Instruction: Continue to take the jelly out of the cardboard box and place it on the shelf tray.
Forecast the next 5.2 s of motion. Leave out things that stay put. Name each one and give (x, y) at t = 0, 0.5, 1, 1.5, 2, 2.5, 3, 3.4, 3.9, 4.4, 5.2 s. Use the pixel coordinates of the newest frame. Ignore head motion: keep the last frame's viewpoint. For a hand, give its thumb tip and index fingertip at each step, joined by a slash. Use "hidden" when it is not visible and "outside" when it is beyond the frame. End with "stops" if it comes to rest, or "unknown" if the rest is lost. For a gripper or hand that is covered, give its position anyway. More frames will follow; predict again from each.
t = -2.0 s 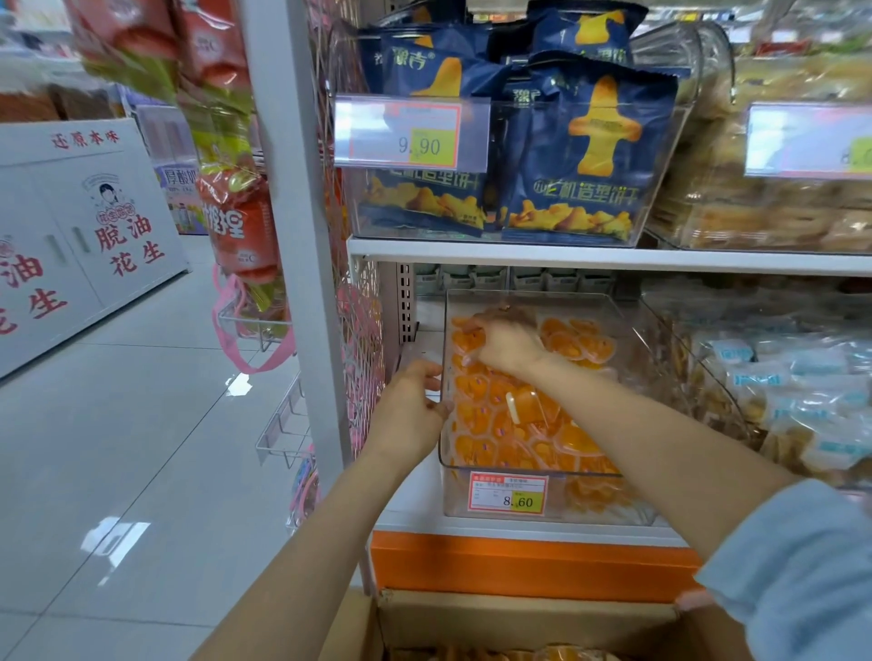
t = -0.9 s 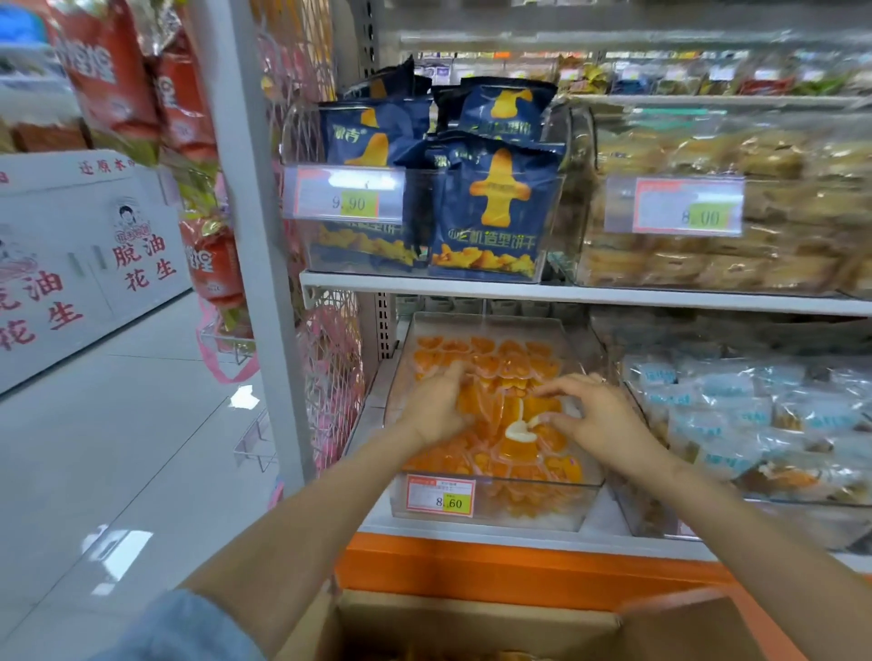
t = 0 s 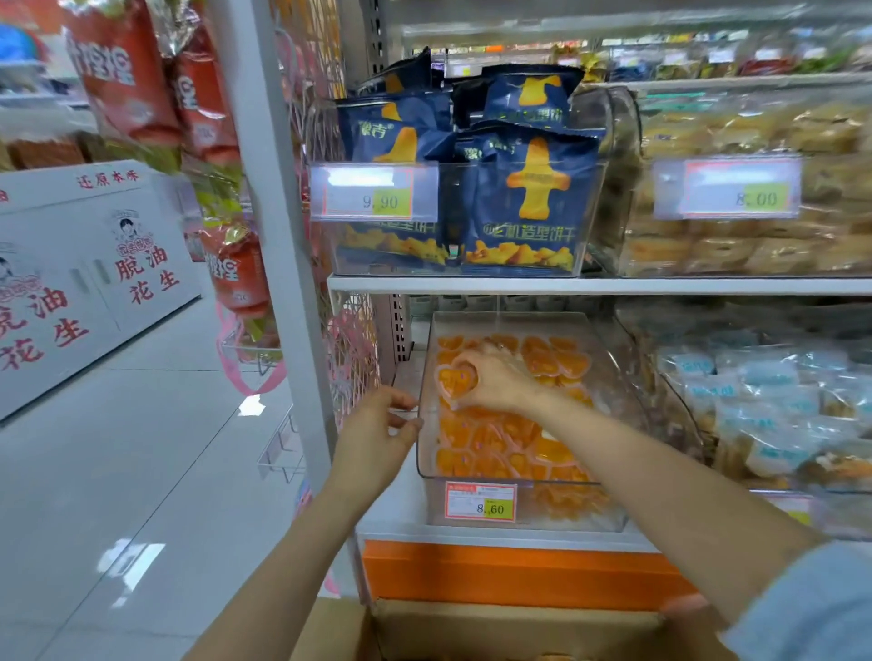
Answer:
orange heart-shaped jelly cup: hidden hidden (559, 432) (471, 411) (456, 409) (443, 398) (424, 388) (428, 387) (483, 402) (518, 439) (527, 375)
orange heart-shaped jelly cup: hidden (555, 439) (588, 422) (541, 409) (514, 409) (514, 420) (484, 386) (484, 386) hidden hidden hidden
left hand: (412, 412)/(412, 397) (442, 418)/(446, 409) (560, 447)/(556, 407) (471, 416)/(471, 394) (467, 409)/(475, 402) (443, 391)/(449, 393) (424, 379)/(432, 382) (427, 378)/(437, 384) (483, 393)/(480, 389) (521, 428)/(509, 425) (545, 400)/(528, 358)
right hand: (447, 404)/(449, 361) (467, 380)/(466, 337) (589, 427)/(575, 406) (534, 421)/(517, 383) (499, 427)/(520, 392) (520, 444)/(493, 407) (463, 395)/(502, 365) (471, 399)/(505, 374) (556, 405)/(550, 371) (567, 435)/(561, 407) (579, 441)/(580, 403)

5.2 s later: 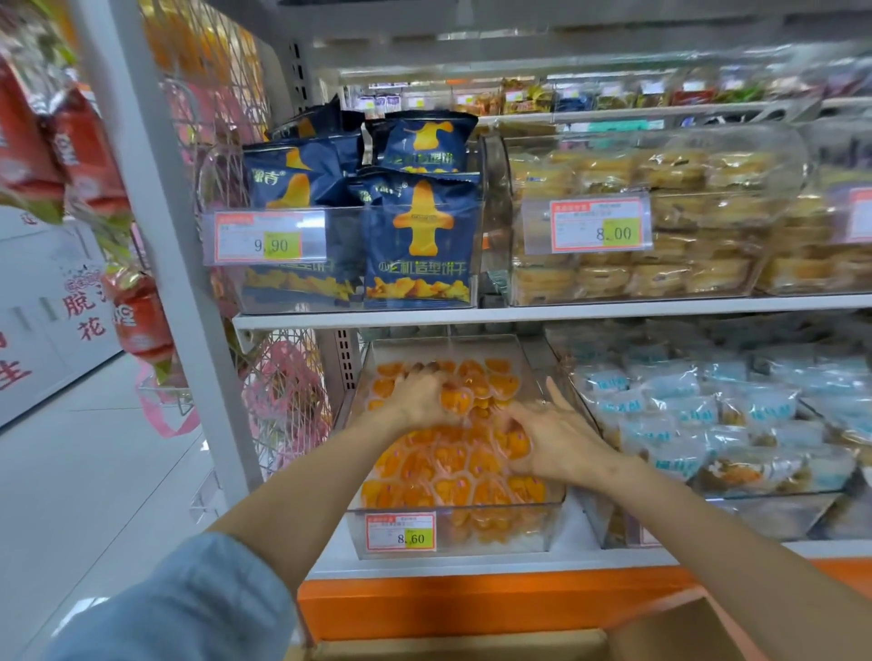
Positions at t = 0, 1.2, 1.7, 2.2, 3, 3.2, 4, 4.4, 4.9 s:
left hand: (472, 423)/(459, 382) (414, 446)/(405, 428) (399, 446)/(399, 438) (400, 443)/(404, 433) (407, 453)/(411, 441) (409, 438)/(413, 418) (409, 419)/(424, 399) (442, 420)/(439, 394) (450, 414)/(433, 404)
right hand: (502, 463)/(503, 425) (502, 470)/(511, 443) (495, 482)/(483, 427) (469, 433)/(478, 380) (468, 426)/(478, 392) (456, 422)/(463, 375) (480, 440)/(463, 424) (475, 444)/(466, 417) (475, 424)/(468, 401)

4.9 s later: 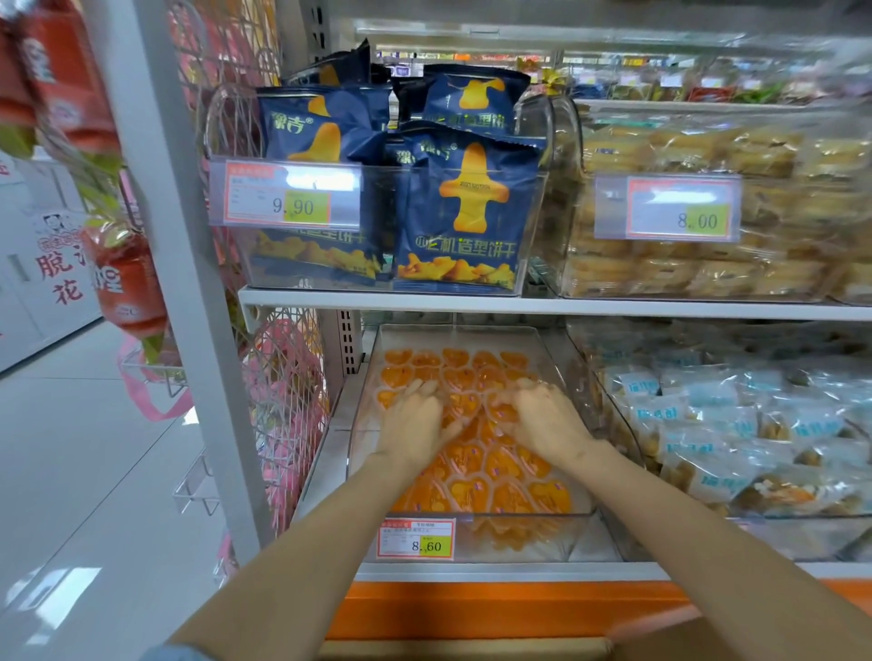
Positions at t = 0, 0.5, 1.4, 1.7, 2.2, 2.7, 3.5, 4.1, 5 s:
left hand: (467, 410)/(448, 398) (469, 408)/(451, 395) (464, 416)/(447, 381) (418, 431)/(414, 396) (441, 522)/(439, 485) outside outside outside outside
right hand: (493, 422)/(485, 396) (504, 416)/(491, 395) (492, 420)/(510, 393) (499, 432)/(497, 395) (536, 501)/(528, 489) outside outside outside outside

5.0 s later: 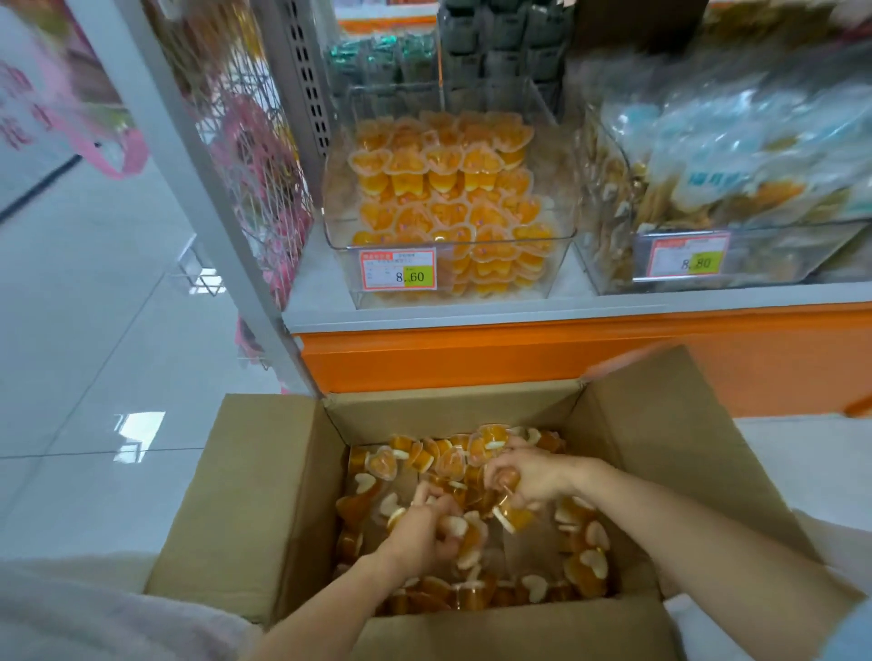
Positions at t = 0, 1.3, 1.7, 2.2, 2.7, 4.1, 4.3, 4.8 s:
handful of orange jelly cups: (456, 534) (424, 205) (437, 205) (463, 206) hidden hidden hidden hidden
handful of orange jelly cups: (510, 502) (490, 191) (490, 195) (509, 204) hidden hidden hidden hidden
orange heart-shaped jelly cup: hidden hidden hidden hidden (498, 119) (534, 113) (498, 143) (476, 170)
left hand: (458, 528)/(461, 506) (438, 194)/(434, 182) (444, 210)/(445, 181) (474, 218)/(470, 181) (486, 158)/(485, 149) (464, 156)/(458, 153) (509, 177)/(499, 169) (495, 174)/(481, 190)
right hand: (508, 502)/(482, 486) (481, 203)/(477, 171) (472, 216)/(474, 176) (505, 186)/(490, 167) (508, 155)/(500, 142) (533, 170)/(542, 78) (498, 190)/(505, 123) (491, 237)/(466, 139)

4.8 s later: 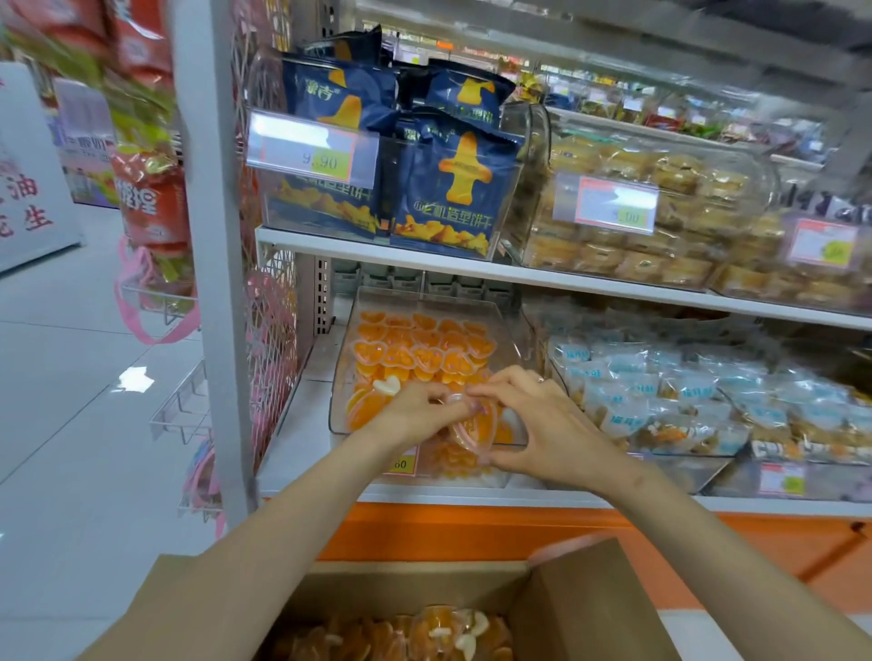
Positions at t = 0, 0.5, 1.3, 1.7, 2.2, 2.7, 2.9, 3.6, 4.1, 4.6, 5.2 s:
orange heart-shaped jelly cup: (473, 423) (496, 353) (483, 361) (482, 361) (477, 363) hidden hidden hidden hidden hidden hidden
orange heart-shaped jelly cup: hidden (481, 413) (481, 413) (481, 413) (484, 408) (475, 373) (470, 379) (492, 382) (491, 386) hidden hidden
orange heart-shaped jelly cup: hidden hidden hidden hidden hidden hidden hidden (457, 402) (459, 397) (469, 386) (472, 406)
left hand: (477, 403)/(467, 416) (416, 375)/(416, 380) (414, 373)/(417, 378) (413, 374)/(416, 377) (447, 387)/(447, 385) (495, 405)/(475, 384) (489, 404)/(466, 378) (469, 410)/(450, 373) (474, 411)/(455, 369) (476, 375)/(472, 382) (471, 370)/(477, 418)
right hand: (473, 455)/(460, 379) (499, 371)/(494, 334) (486, 377)/(475, 345) (481, 376)/(475, 343) (476, 421)/(485, 392) (486, 416)/(475, 363) (478, 409)/(480, 354) (489, 402)/(489, 365) (488, 402)/(481, 363) (482, 395)/(473, 331) (469, 432)/(457, 364)

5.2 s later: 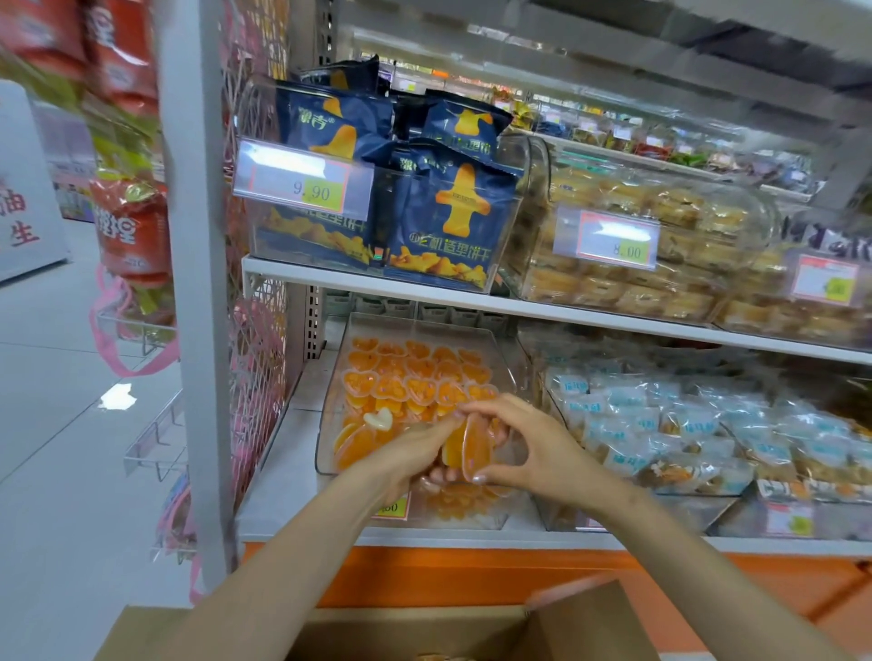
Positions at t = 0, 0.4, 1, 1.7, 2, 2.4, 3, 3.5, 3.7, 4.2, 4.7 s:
orange heart-shaped jelly cup: (469, 446) (471, 433) (455, 414) hidden hidden hidden hidden hidden hidden hidden hidden
orange heart-shaped jelly cup: hidden hidden (416, 438) (438, 404) (439, 412) (440, 427) (453, 404) (427, 414) (428, 413) (458, 423) (458, 417)
left hand: (467, 406)/(473, 459) (460, 400)/(466, 446) (426, 453)/(425, 414) (431, 387)/(436, 410) (427, 386)/(430, 424) (428, 406)/(430, 446) (397, 407)/(379, 378) (391, 425)/(382, 396) (398, 426)/(387, 397) (437, 428)/(434, 391) (430, 417)/(431, 393)
right hand: (465, 475)/(453, 402) (464, 455)/(455, 393) (452, 431)/(451, 389) (432, 436)/(440, 367) (429, 443)/(430, 388) (439, 464)/(428, 387) (439, 433)/(439, 383) (414, 432)/(414, 387) (413, 433)/(416, 384) (446, 443)/(452, 393) (449, 440)/(450, 389)

